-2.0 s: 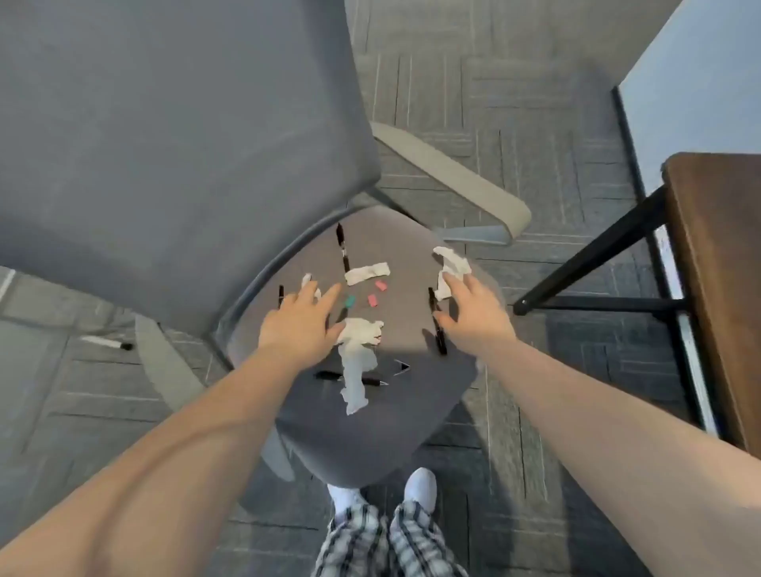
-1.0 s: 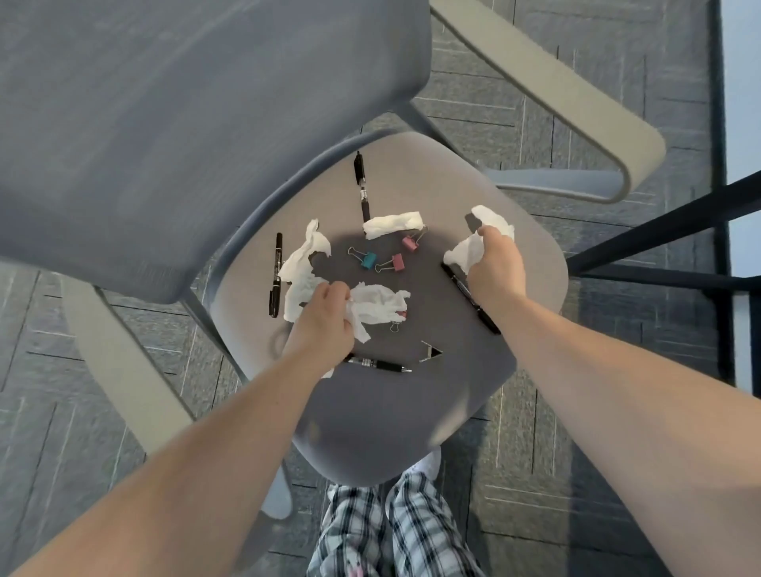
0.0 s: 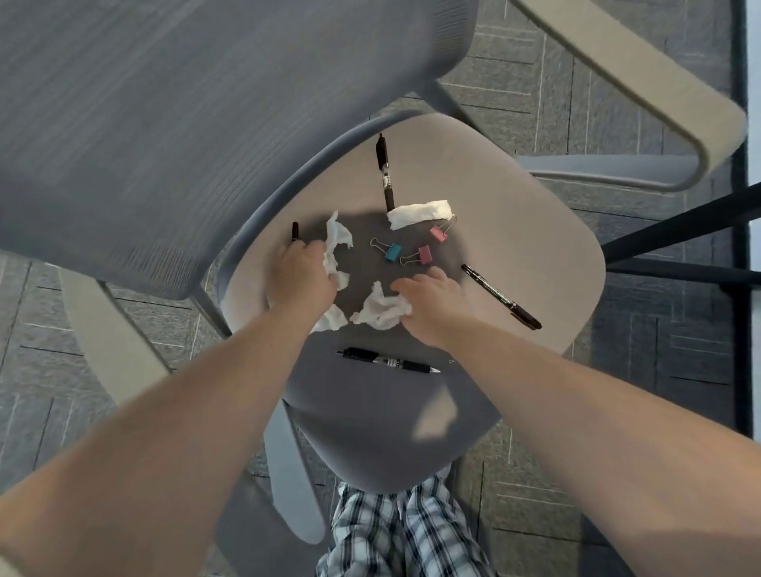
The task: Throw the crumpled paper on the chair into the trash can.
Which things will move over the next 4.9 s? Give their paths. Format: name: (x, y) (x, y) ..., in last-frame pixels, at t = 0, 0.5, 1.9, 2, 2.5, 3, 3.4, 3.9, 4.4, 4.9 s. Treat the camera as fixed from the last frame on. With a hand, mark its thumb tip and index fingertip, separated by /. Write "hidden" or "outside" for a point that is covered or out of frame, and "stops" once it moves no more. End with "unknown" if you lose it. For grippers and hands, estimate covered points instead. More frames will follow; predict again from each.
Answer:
long crumpled white tissue: (331, 319) (328, 295) (481, 346) (509, 389) outside outside outside outside hidden hidden
crumpled white tissue: (424, 250) (415, 214) (611, 351) (657, 433) outside outside outside outside outside outside
twisted white tissue: (337, 246) (322, 212) (537, 319) (575, 374) outside outside outside outside outside outside
wide crumpled white tissue: (380, 309) (411, 216) hidden hidden hidden hidden hidden hidden hidden hidden
left hand: (328, 267)/(319, 248) (308, 236)/(308, 232) (478, 290)/(484, 281) (510, 330)/(518, 319) outside outside outside outside outside outside
right hand: (404, 309)/(396, 290) (428, 234)/(436, 227) (600, 371)/(601, 367) (630, 439)/(633, 443) outside outside outside outside outside outside

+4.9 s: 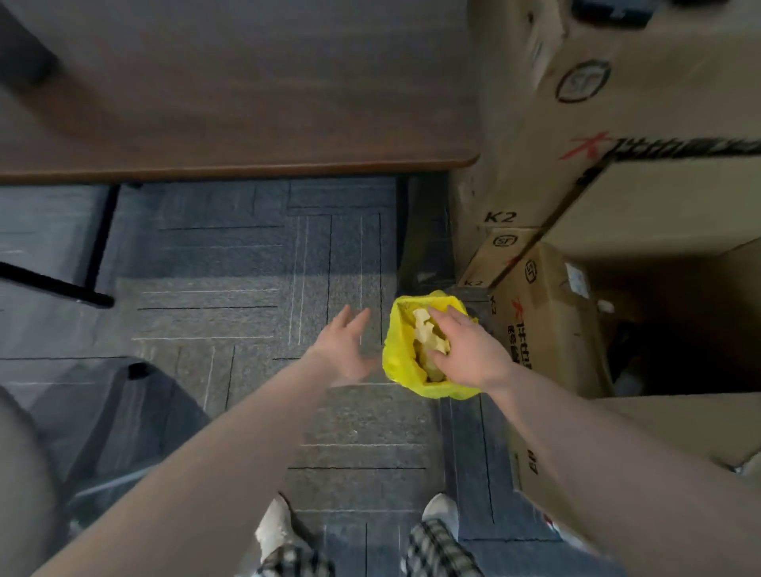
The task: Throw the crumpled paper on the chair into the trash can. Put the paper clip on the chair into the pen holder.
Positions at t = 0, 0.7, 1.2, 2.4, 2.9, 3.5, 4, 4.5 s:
left hand: (381, 357)/(367, 302) outside outside outside outside outside outside outside
right hand: (426, 348)/(431, 303) outside outside outside outside outside outside outside

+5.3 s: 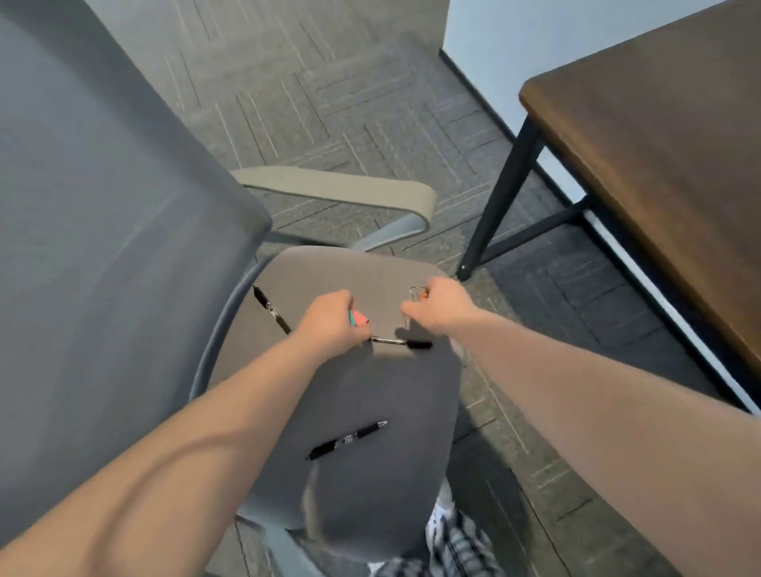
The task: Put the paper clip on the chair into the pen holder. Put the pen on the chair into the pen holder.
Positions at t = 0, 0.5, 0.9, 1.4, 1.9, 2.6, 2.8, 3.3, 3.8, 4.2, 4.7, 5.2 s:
teal binder clip: (352, 318) (634, 272) outside outside outside outside hidden hidden hidden hidden hidden hidden
pink binder clip: (360, 319) (642, 286) outside outside hidden hidden hidden hidden hidden hidden hidden hidden
pink binder clip: (416, 294) outside outside outside outside hidden hidden hidden hidden hidden hidden hidden
black marker pen: (231, 405) (231, 405) (231, 405) (231, 405) (231, 405) (231, 405) (231, 405) (231, 405) (231, 405) (231, 405) (231, 405) (247, 416)
black marker pen: (401, 343) (401, 343) (401, 343) (401, 343) (401, 343) (401, 343) (401, 343) (401, 343) (401, 343) (401, 343) (401, 343) (352, 368)
left hand: (364, 321)/(349, 316) (644, 289)/(627, 276) outside outside outside outside outside outside (431, 363)/(421, 282) (304, 427)/(287, 359) (273, 400)/(257, 374) (262, 413)/(255, 376)
right hand: (404, 307)/(425, 306) (740, 290)/(757, 301) outside outside outside outside outside outside (498, 335)/(509, 244) (378, 390)/(366, 325) (397, 360)/(379, 328) (361, 376)/(356, 367)

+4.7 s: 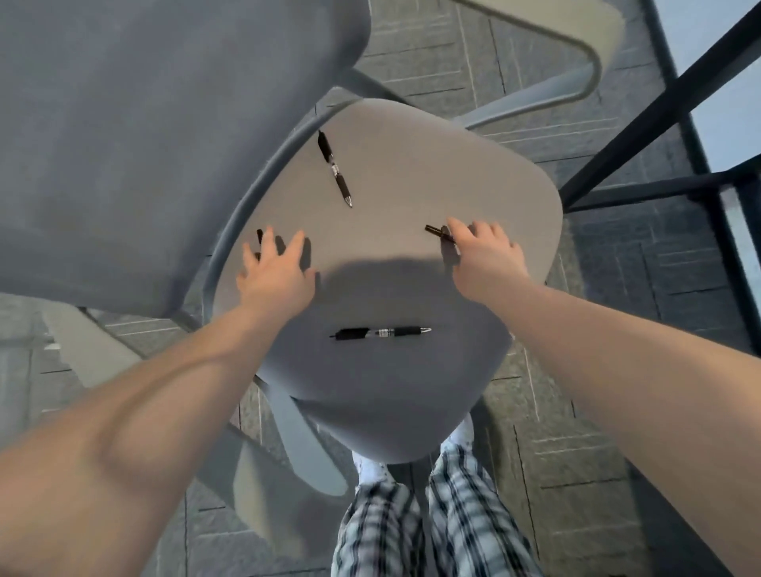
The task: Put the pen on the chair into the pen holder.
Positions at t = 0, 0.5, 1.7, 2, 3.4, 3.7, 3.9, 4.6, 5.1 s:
black retractable pen: (334, 169) (334, 169) (328, 151) (357, 160) hidden hidden hidden outside outside
black retractable pen: (380, 332) (380, 332) (409, 240) (434, 246) hidden hidden hidden outside outside
black marker pen: (260, 238) (278, 272) (317, 147) (344, 164) outside hidden hidden outside outside
black marker pen: (444, 234) (404, 267) (417, 257) (436, 264) outside outside outside outside outside
left hand: (311, 264)/(299, 230) (294, 278)/(295, 235) (350, 158)/(319, 158) (352, 186)/(340, 179) unknown
right hand: (465, 265)/(455, 223) (416, 271)/(411, 261) (416, 247)/(417, 243) (444, 252)/(442, 250) unknown

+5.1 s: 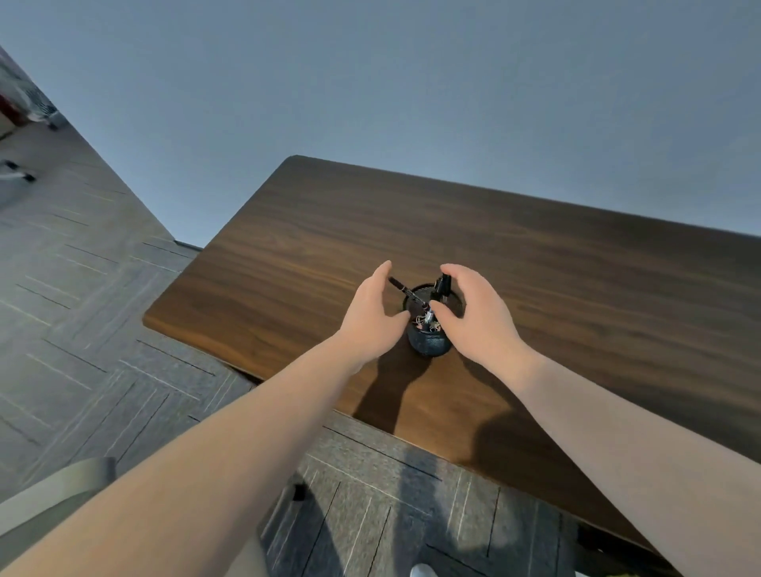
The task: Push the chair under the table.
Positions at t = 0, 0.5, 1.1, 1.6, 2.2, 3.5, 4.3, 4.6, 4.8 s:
left hand: (408, 307)/(388, 257) outside/(162, 535) unknown
right hand: (433, 301)/(441, 263) outside/(269, 503) unknown

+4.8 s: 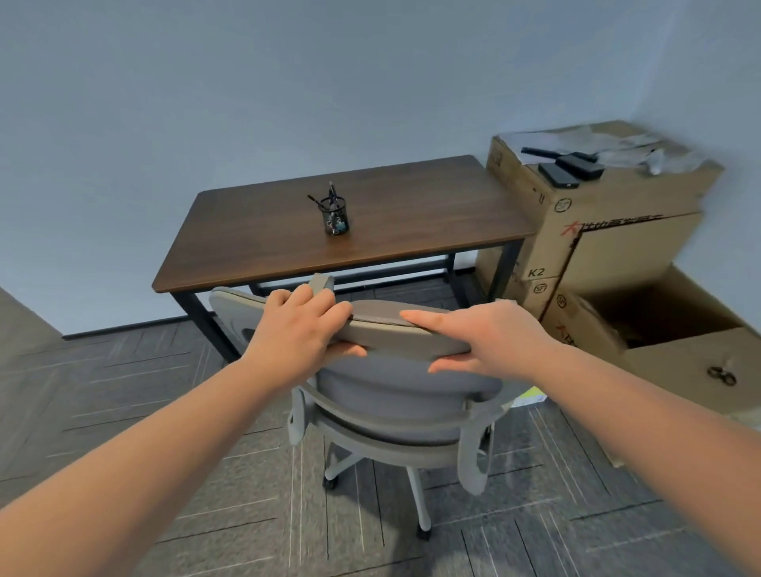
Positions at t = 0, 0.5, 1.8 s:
gray office chair: (386, 383) (404, 362) (429, 330)
left hand: (365, 342)/(335, 317) (420, 299)/(391, 282) (495, 253)/(465, 239)
right hand: (424, 366)/(400, 301) (474, 310)/(454, 258) (537, 258)/(518, 221)

